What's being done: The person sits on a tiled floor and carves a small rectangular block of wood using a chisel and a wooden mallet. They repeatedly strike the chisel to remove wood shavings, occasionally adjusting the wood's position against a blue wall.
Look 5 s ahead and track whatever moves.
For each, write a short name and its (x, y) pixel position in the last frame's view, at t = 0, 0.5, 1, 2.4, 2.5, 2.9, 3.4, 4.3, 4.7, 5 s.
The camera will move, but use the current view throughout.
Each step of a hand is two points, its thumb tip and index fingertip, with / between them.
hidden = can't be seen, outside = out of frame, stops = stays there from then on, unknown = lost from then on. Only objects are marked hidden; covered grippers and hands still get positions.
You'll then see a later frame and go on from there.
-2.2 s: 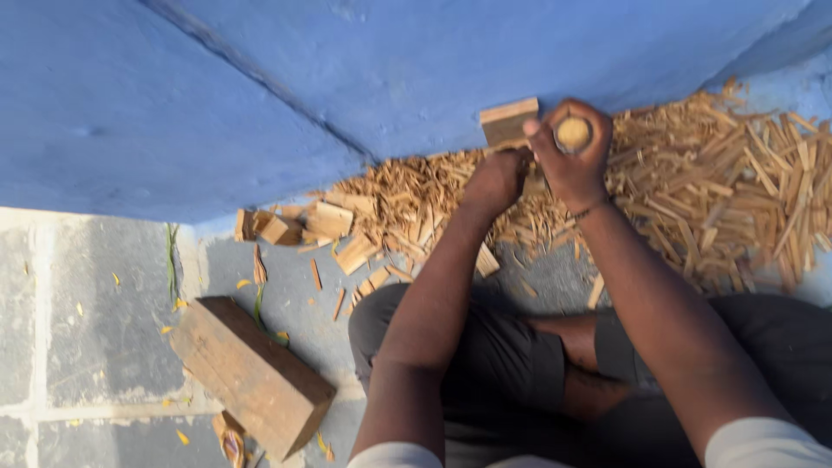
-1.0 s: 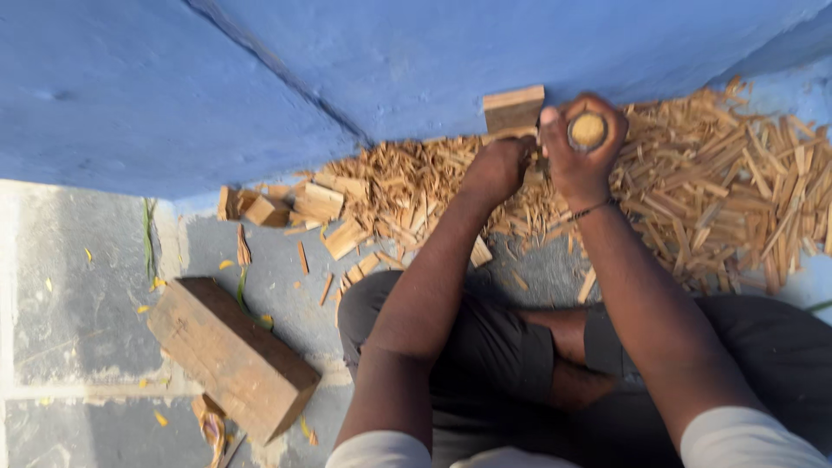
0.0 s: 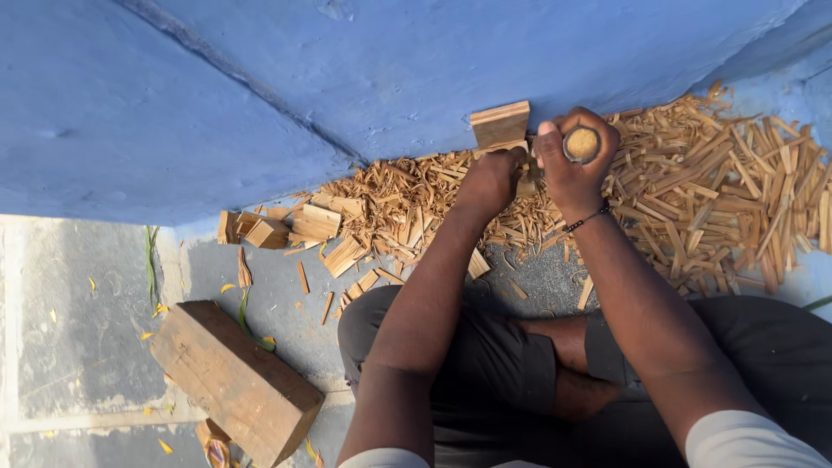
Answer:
wide-bladed chisel with wooden handle: (566, 151) (567, 143) (558, 148) (552, 150) (551, 150) (549, 148) (566, 156) (569, 248) (551, 196) (548, 205)
small thin wood strip: (525, 156) (520, 151) (516, 154) (519, 161) (517, 161) (499, 151) (485, 159) (497, 152) stops
left hand: (516, 169)/(521, 161) (512, 162)/(519, 156) (509, 170)/(516, 163) (517, 170)/(513, 165) (518, 170)/(511, 165) (504, 154)/(503, 142) (491, 162)/(484, 161) (502, 180)/(500, 169) stops
right hand: (542, 117)/(560, 140) (551, 122)/(567, 135) (541, 121)/(558, 135) (529, 124)/(545, 148) (528, 123)/(543, 147) (527, 122)/(542, 146) (547, 124)/(559, 145) (535, 269)/(549, 250) (541, 240)/(543, 226) (537, 228)/(533, 231)

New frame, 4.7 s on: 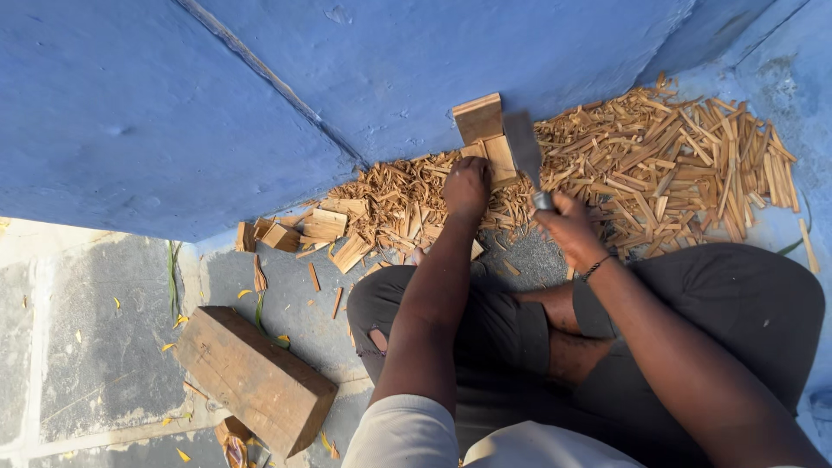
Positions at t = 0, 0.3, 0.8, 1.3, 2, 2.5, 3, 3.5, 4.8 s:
wide-bladed chisel with wooden handle: (534, 175) (534, 188) (521, 206) (512, 203) (504, 198) (515, 217) (504, 210) (502, 204) (523, 214)
left hand: (488, 169)/(486, 165) (489, 168)/(486, 165) (507, 205)/(513, 166) (516, 218)/(507, 179) (501, 222)/(499, 174) (508, 208)/(501, 172) (504, 208)/(500, 179) (502, 203)/(497, 174) (497, 175)/(499, 153)
right hand: (532, 214)/(532, 204) (527, 208)/(524, 213) (523, 222)/(527, 203) (522, 226)/(514, 215) (514, 216)/(508, 205) (522, 234)/(521, 220) (511, 228)/(506, 216) (511, 221)/(507, 211) (523, 234)/(528, 209)

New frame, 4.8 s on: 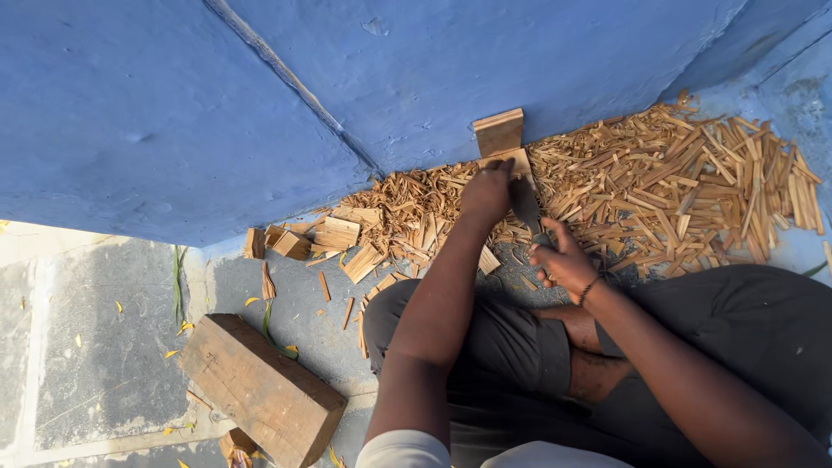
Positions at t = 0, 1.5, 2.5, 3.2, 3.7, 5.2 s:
wide-bladed chisel with wooden handle: (534, 226) (558, 117) (538, 121) (525, 140) (541, 134) (542, 124)
right hand: (535, 247)/(540, 221) (575, 108)/(562, 104) (543, 91)/(543, 103) (519, 125)/(523, 135) (548, 111)/(544, 122) (521, 97)/(561, 96)

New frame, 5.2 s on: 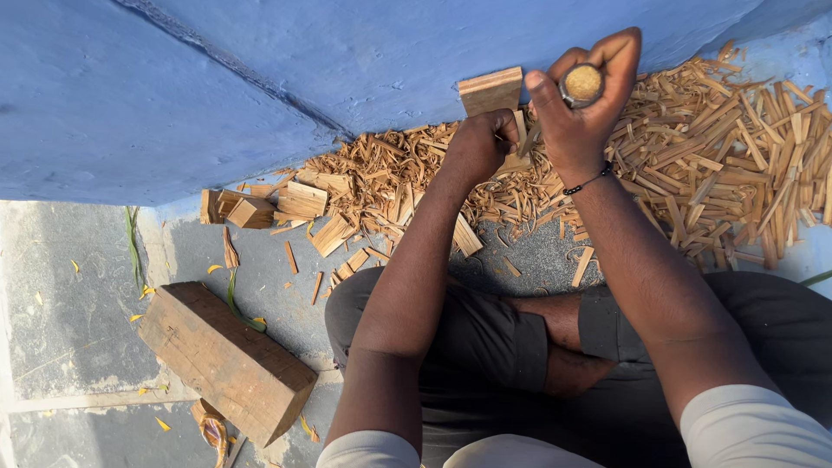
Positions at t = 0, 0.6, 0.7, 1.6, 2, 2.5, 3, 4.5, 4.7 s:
wide-bladed chisel with wooden handle: (556, 107) (552, 108) (553, 110) (555, 119) (555, 121) (549, 113) (539, 101) (505, 102) (507, 102)
left hand: (508, 145)/(509, 145) (514, 152)/(511, 149) (515, 153)/(511, 149) (512, 148)/(512, 146) (514, 147)/(511, 147) (508, 145)/(511, 141) (521, 139)/(516, 130) (510, 129)/(520, 118) (509, 127)/(509, 120)
right hand: (534, 67)/(588, 70) (606, 58)/(583, 73) (606, 56)/(593, 62) (588, 70)/(572, 90) (578, 70)/(566, 88) (558, 74)/(550, 74) (512, 77)/(544, 71) (476, 75)/(496, 66) (450, 110)/(492, 104)

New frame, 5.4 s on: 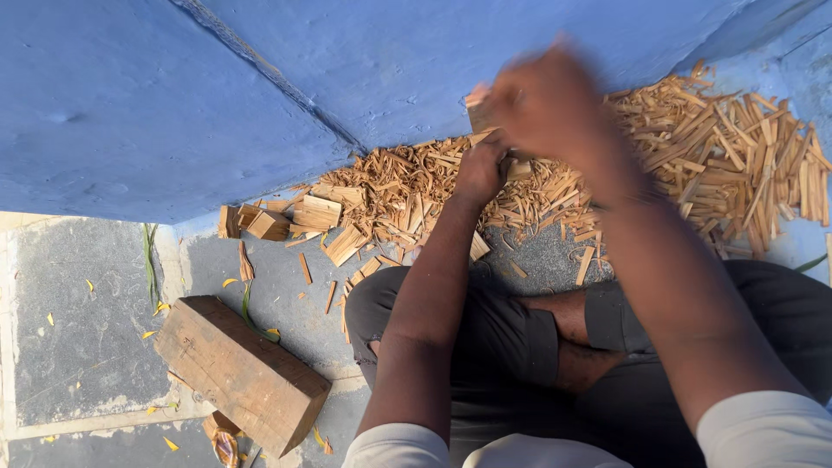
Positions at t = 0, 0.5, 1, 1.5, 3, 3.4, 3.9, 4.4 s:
wide-bladed chisel with wooden handle: (507, 120) (524, 141) (507, 162) (646, 123) (608, 139) (583, 182) (584, 192) (525, 212)
small thin wood strip: hidden hidden hidden (500, 167) (491, 145) (496, 147) (507, 153) (507, 151)
left hand: (508, 160)/(514, 148) (510, 157)/(514, 148) (505, 169)/(499, 158) (485, 171)/(499, 164) (494, 165)/(495, 162) (499, 165)/(499, 161) (478, 159)/(475, 146) (497, 204)/(504, 167)
right hand: (489, 104)/(510, 113) (510, 148)/(541, 110) (500, 176)/(506, 153) (639, 125)/(648, 107) (579, 146)/(584, 138) (560, 192)/(557, 182) (552, 226)/(553, 221) (518, 246)/(520, 232)

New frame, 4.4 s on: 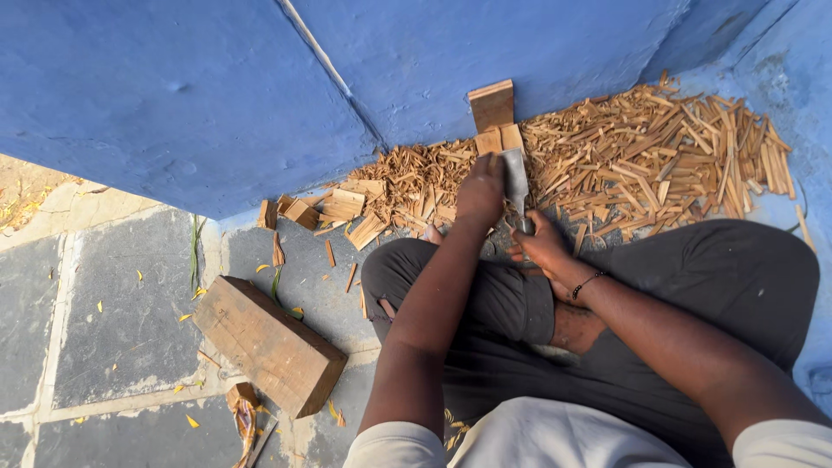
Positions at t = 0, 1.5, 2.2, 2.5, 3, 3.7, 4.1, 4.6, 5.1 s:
wide-bladed chisel with wooden handle: (519, 200) (509, 181) (510, 190) (509, 191) (509, 168) (544, 182) (547, 178) (521, 184) (538, 171)
small thin wood strip: (501, 140) (498, 139) (498, 139) (498, 139) hidden hidden hidden (520, 128) (487, 132)
left hand: (494, 187)/(499, 154) (509, 195)/(507, 159) (516, 195)/(512, 154) (506, 193)/(507, 161) (512, 165)/(512, 144) (487, 152)/(486, 141) (500, 160)/(509, 154) (510, 118)/(518, 107) (487, 138)/(480, 134)
right hand: (514, 229)/(516, 219) (521, 201)/(521, 193) (522, 201)/(514, 198) (518, 205)/(507, 204) (515, 182)/(504, 189) (534, 188)/(529, 193) (541, 179)/(534, 186) (513, 198)/(514, 193) (528, 189)/(527, 183)

